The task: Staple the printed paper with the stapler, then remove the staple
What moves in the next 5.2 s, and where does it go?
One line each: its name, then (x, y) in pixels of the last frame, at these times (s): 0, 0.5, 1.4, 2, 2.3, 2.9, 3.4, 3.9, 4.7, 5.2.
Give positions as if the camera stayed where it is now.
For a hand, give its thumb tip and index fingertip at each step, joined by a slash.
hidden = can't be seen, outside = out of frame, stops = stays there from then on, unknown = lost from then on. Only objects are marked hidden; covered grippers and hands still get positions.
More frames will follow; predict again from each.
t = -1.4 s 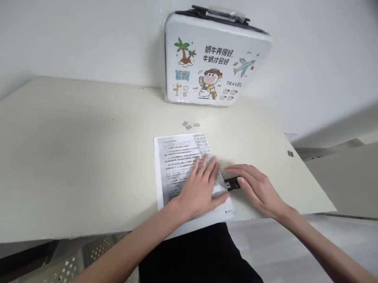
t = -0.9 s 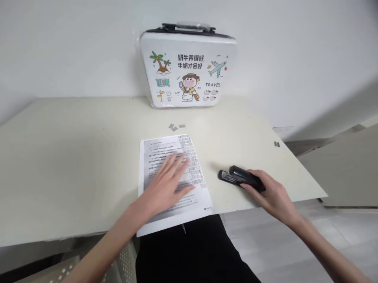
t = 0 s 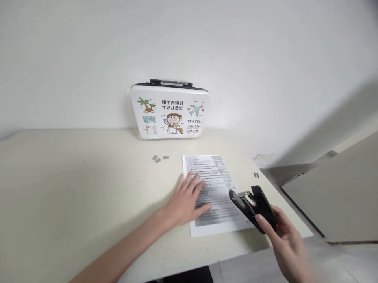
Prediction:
printed paper: (213, 191) (217, 180) stops
black stapler with orange button: (254, 208) (219, 187) (167, 177) (167, 177) (165, 178) (168, 175) (170, 172) (169, 175) (145, 160) (145, 160)
strip of staples: hidden hidden hidden hidden hidden (140, 179) hidden hidden (150, 186) hidden
left hand: (211, 208)/(206, 183) (183, 177)/(185, 170) (133, 160)/(139, 167) (128, 158)/(137, 164) (133, 162)/(142, 166) (137, 168)/(142, 168) (147, 177)/(155, 167) (136, 170)/(137, 171) (135, 168)/(151, 168) (152, 171)/(165, 178)
right hand: (257, 215)/(257, 206) (221, 194)/(223, 188) (178, 167)/(175, 170) (170, 180)/(172, 174) (174, 183)/(167, 179) (179, 179)/(169, 180) (181, 177)/(175, 174) (168, 180)/(174, 175) (142, 194)/(136, 184) (219, 190)/(220, 184)

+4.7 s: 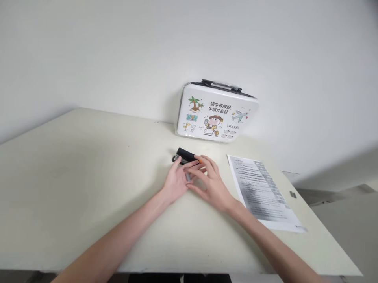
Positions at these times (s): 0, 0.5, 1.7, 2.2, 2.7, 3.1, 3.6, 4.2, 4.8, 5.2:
printed paper: (260, 189) (260, 189) (261, 185) (261, 185) (246, 200) (208, 213) (192, 198) stops
black stapler with orange button: (185, 156) (185, 156) (185, 156) (185, 156) (185, 156) (185, 156) (185, 148) (260, 203) (248, 204) (246, 204)
strip of staples: (188, 177) hidden (297, 191) stops
left hand: (183, 157)/(197, 161) (202, 164)/(213, 173) (191, 158)/(196, 153) (190, 155)/(191, 151) (201, 165)/(200, 162) (202, 184)/(204, 176) (195, 150)/(189, 144) (282, 206)/(277, 202) (198, 206)/(201, 182) (233, 205)/(237, 196)
right hand: (191, 184)/(188, 172) (265, 197)/(266, 191) (284, 216)/(282, 201) (284, 218)/(281, 202) (278, 234)/(268, 217) (239, 252)/(229, 232) (257, 218)/(246, 214) (275, 212)/(269, 197) (266, 210)/(257, 200) (280, 202)/(264, 196)

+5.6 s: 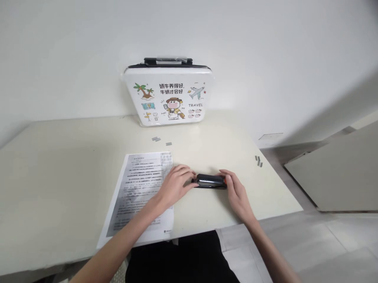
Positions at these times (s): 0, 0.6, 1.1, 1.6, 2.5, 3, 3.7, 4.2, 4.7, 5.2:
printed paper: (142, 195) (142, 195) (142, 195) (142, 195) (142, 195) (142, 195) (142, 195) (142, 195) (140, 197) (148, 200)
black stapler with orange button: (210, 182) (208, 182) (209, 182) (209, 183) (210, 183) (209, 183) (209, 191) (208, 191) (209, 189) (210, 189)
strip of staples: (169, 143) (169, 143) (172, 144) (185, 178) (185, 182) (186, 183) hidden hidden hidden hidden
left hand: (197, 185)/(197, 181) (165, 157)/(166, 154) (172, 146)/(173, 147) (187, 179)/(189, 179) (187, 183)/(188, 183) (184, 188)/(183, 185) (199, 195)/(195, 186) (175, 176)/(172, 174) (154, 253)/(163, 213) (155, 233)/(178, 219)
right hand: (227, 176)/(219, 172) (226, 176)/(218, 175) (225, 176)/(220, 174) (226, 175)/(220, 173) (226, 175)/(220, 174) (222, 179)/(217, 175) (211, 193)/(209, 184) stops

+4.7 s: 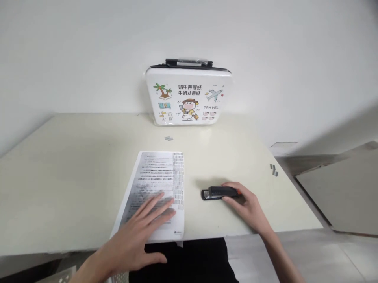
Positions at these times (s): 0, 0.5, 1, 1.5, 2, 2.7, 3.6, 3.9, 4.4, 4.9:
printed paper: (154, 193) (161, 197) (176, 190) (180, 187) (181, 188) (181, 188) (181, 188) (181, 188) (171, 193) (201, 185)
black stapler with orange button: (220, 193) (221, 193) (223, 194) (223, 196) (215, 197) (213, 197) (207, 197) (214, 199) (240, 201) (257, 196)
left hand: (165, 250)/(176, 212) (167, 231)/(191, 220) (184, 221)/(206, 213) (192, 220)/(210, 211) (198, 222)/(212, 210) (197, 220)/(211, 208) (199, 222)/(211, 207) (197, 226)/(206, 209) (156, 216)/(156, 188) (182, 208)/(184, 181)
right hand: (225, 197)/(224, 190) (225, 198)/(224, 190) (227, 198)/(224, 190) (232, 190)/(223, 189) (211, 179)/(203, 177) (209, 182)/(204, 176) (203, 185)/(195, 169) (215, 198)/(206, 186) (241, 208)/(242, 201) (258, 199)/(261, 196)

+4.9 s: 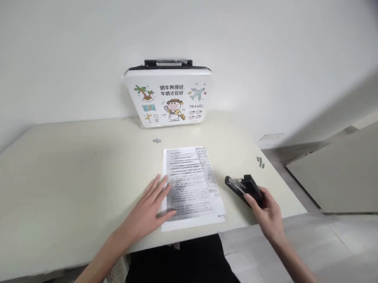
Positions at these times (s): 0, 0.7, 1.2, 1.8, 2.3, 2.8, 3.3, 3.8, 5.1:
printed paper: (190, 186) (221, 160) stops
black stapler with orange button: (245, 191) (249, 187) (217, 179) (174, 160) stops
left hand: (172, 211)/(172, 183) (216, 177)/(210, 160) (171, 155)/(181, 155) (143, 150)/(152, 152) (142, 148)/(150, 151) (140, 150)/(149, 152) (138, 149)/(147, 152) (138, 149)/(148, 152) (135, 149)/(146, 151)
right hand: (245, 194)/(248, 190) (247, 191)/(254, 189) (217, 183)/(220, 177) (174, 163)/(176, 158) (176, 161)/(177, 155) (178, 158)/(177, 155) (183, 153)/(179, 153) (183, 154)/(179, 155) (186, 152)/(182, 153)

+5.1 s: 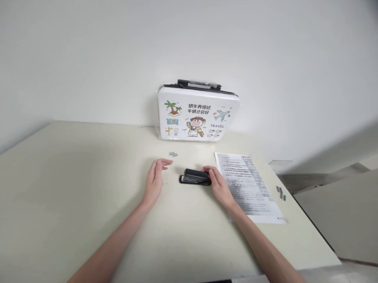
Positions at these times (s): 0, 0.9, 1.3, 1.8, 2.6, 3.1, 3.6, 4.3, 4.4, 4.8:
black stapler with orange button: (196, 177) (196, 177) (192, 184) (199, 177) (200, 176) (200, 178) (183, 166) (175, 159) stops
strip of staples: hidden hidden hidden (166, 174) hidden hidden hidden (173, 184) (179, 188) hidden
left hand: (161, 160)/(170, 163) (165, 162)/(170, 164) (166, 167)/(172, 167) (165, 164)/(170, 166) (178, 180)/(181, 165) (168, 174)/(171, 169) (158, 170)/(162, 168) (172, 170)/(182, 172) (178, 172)/(188, 177) (181, 172)/(190, 178)
right hand: (210, 170)/(204, 169) (199, 182)/(200, 176) (200, 189)/(190, 190) (208, 184)/(199, 183) (209, 182)/(203, 179) (202, 182)/(202, 177) (184, 168)/(187, 163) (173, 189)/(172, 182) (179, 191)/(177, 187) (256, 200)/(256, 196)

